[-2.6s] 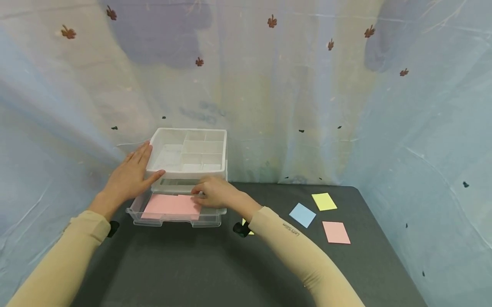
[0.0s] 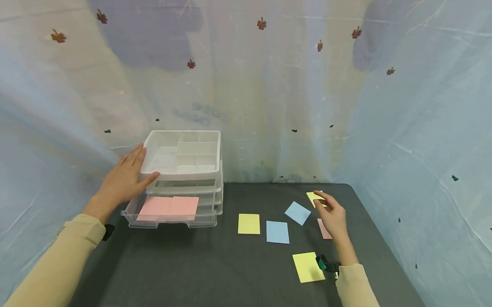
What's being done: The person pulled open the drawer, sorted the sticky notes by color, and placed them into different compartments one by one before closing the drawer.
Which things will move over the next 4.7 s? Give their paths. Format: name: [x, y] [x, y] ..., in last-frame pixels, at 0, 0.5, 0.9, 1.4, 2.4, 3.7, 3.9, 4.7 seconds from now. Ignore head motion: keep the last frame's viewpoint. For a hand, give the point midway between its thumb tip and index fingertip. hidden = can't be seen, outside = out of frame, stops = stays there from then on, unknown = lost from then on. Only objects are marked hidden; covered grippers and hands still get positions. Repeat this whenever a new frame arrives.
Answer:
right hand: [313, 197] [330, 208] [334, 219] [334, 228] [334, 229] [332, 229] [333, 228] [336, 225]

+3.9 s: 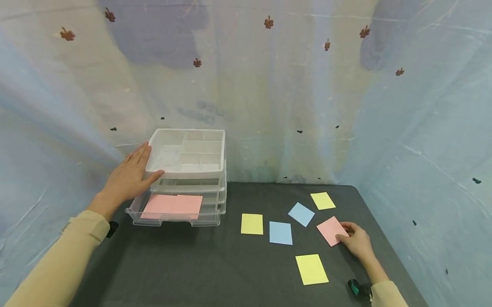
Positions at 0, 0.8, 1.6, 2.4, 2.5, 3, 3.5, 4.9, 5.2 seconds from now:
pink sticky note: [332, 231] [334, 231] [324, 219] [292, 205] [288, 204] [267, 199] [244, 196] [195, 196] [193, 201]
right hand: [337, 231] [340, 227] [329, 212] [297, 198] [293, 197] [271, 190] [248, 188] [198, 186] [194, 191]

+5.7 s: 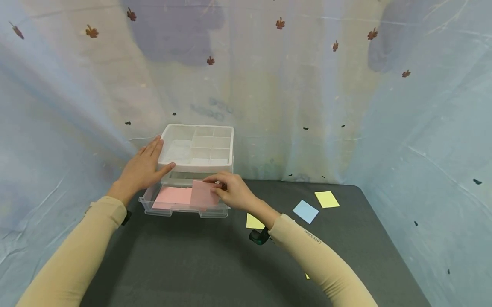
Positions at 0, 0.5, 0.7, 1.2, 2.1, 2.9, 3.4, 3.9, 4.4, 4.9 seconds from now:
right hand: [204, 187] [205, 190] [205, 190] [206, 188] [207, 188] [202, 191] [190, 210] [175, 224] [178, 218] [179, 213]

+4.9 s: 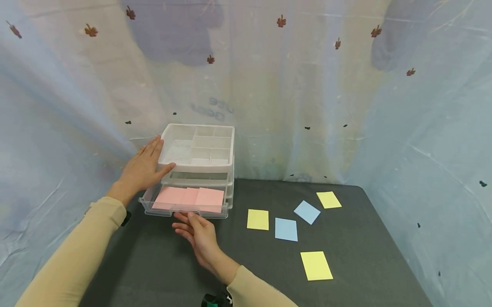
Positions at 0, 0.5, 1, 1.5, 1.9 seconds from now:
pink sticky note: [209, 200] [209, 200] [209, 196] [211, 191] [212, 186]
clear plastic drawer: [185, 203] [186, 202] [186, 199] [188, 194] [191, 189]
right hand: [179, 213] [178, 211] [178, 208] [180, 201] [183, 196]

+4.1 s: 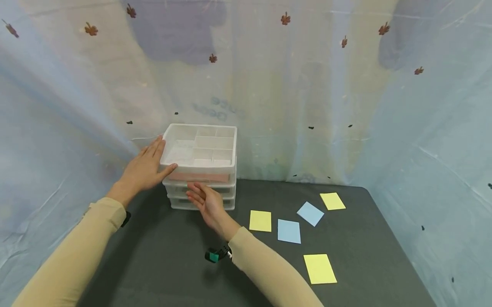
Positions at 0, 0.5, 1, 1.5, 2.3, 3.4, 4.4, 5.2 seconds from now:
clear plastic drawer: [201, 193] [201, 193] [201, 193] [200, 192] [198, 195] [193, 208] [190, 217] [190, 216]
right hand: [193, 184] [194, 195] [199, 193] [200, 192] [197, 198] [190, 217] [186, 230] [185, 231]

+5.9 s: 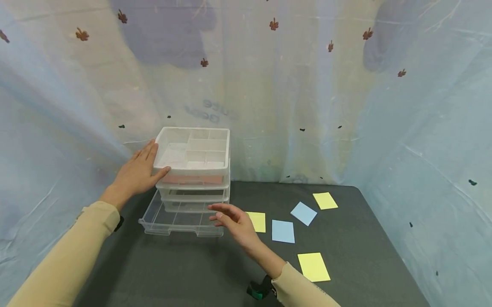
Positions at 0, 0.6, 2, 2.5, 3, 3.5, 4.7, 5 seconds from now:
yellow sticky note: [256, 222] [256, 222] [255, 221] [256, 220] [255, 220] [256, 218] [240, 199] [229, 197]
right hand: [210, 211] [250, 201] [255, 219] [255, 218] [255, 213] [256, 211] [244, 193] [233, 191]

